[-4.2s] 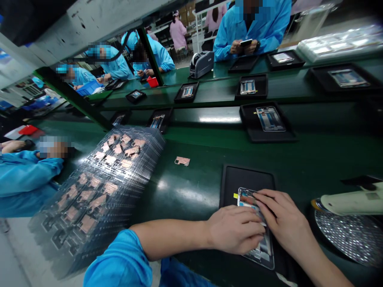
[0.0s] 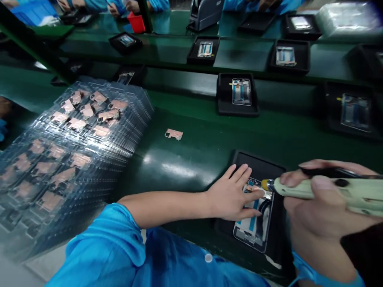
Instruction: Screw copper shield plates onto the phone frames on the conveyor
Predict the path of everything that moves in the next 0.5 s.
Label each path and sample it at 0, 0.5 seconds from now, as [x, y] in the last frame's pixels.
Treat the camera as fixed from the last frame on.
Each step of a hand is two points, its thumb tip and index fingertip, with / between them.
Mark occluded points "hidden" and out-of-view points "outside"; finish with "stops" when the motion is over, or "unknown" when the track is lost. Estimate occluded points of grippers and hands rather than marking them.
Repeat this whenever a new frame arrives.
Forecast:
pale green electric screwdriver: [338, 193] [309, 187]
right hand: [310, 178]/[332, 169] [281, 174]/[301, 164]

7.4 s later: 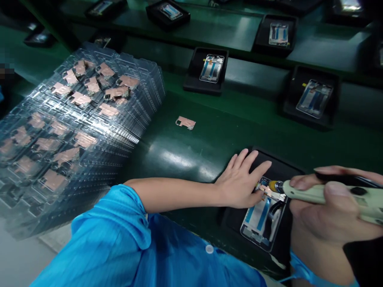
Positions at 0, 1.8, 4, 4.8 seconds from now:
pale green electric screwdriver: [344, 198] outside outside outside
black tray with phone frame: [207, 70] [202, 59] [231, 184] [239, 193]
copper shield plate: [186, 123] [186, 123] [189, 120] [305, 171]
left hand: [265, 193]/[269, 162] [215, 79]/[208, 75] [187, 126]/[184, 123] [251, 163]/[249, 156]
right hand: [320, 181]/[355, 175] [377, 201]/[377, 194] unknown

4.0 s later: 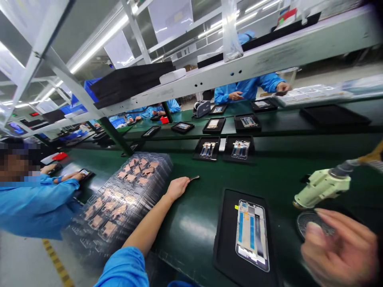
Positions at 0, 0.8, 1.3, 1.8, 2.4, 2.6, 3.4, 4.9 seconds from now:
pale green electric screwdriver: [321, 188] [321, 188] [321, 188] [321, 188] [321, 188] [321, 188] [321, 188] [330, 188]
copper shield plate: [193, 179] [269, 200] [274, 198] [266, 200] [251, 208] [251, 208] [248, 208] [258, 213]
left hand: [193, 183]/[191, 181] [248, 205]/[244, 200] [262, 224]/[263, 219] [262, 219]/[259, 218] [256, 235]/[255, 235] [255, 238]/[254, 238] [262, 246]/[263, 223] [257, 221]/[255, 206]

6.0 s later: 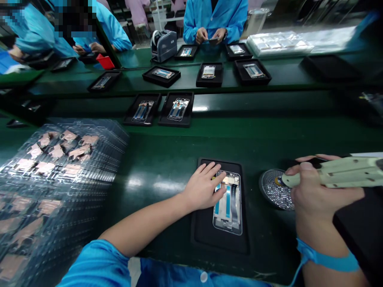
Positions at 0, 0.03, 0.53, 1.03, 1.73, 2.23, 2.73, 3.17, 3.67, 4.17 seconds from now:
pale green electric screwdriver: [341, 173] [341, 173] [338, 173] [288, 182] [266, 178] [266, 178] [260, 175] [252, 169] [286, 169] [278, 167]
black tray with phone frame: [221, 206] [221, 206] [221, 206] [221, 206] [221, 206] [221, 206] [221, 206] [231, 224] [204, 115] [195, 111]
black tray with phone frame: [177, 108] [177, 108] [177, 108] [177, 108] [177, 108] [177, 108] [177, 108] [177, 108] [177, 108] [152, 108]
left hand: [226, 188]/[225, 175] [226, 188]/[225, 175] [226, 189]/[226, 175] [235, 204]/[237, 190] [234, 204]/[235, 192] [234, 205]/[236, 192] [234, 231]/[233, 201] [230, 271]/[234, 233] [195, 135]/[195, 128] [163, 122]/[157, 117]
right hand: [300, 163]/[310, 161] [300, 163]/[309, 161] [298, 162]/[308, 161] [272, 172]/[292, 162] [238, 172]/[252, 163] [232, 174]/[247, 165] [229, 173]/[238, 165] [235, 168]/[238, 158] [273, 165]/[270, 158] [270, 165]/[267, 156]

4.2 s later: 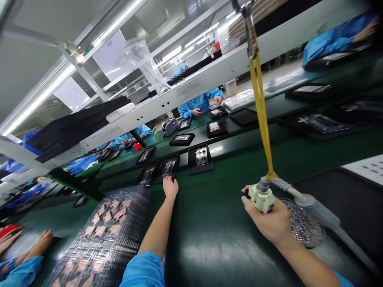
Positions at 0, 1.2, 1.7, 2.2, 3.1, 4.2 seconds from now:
black tray with phone frame: [168, 168] [214, 250] [218, 256] [218, 256] [229, 266] [227, 266]
copper shield plate: hidden hidden [122, 217] [122, 217] [226, 209] [224, 230]
left hand: [176, 177]/[172, 174] outside [123, 218]/[120, 213] [127, 218]/[131, 221] [224, 221]/[219, 221] [231, 257]/[230, 259]

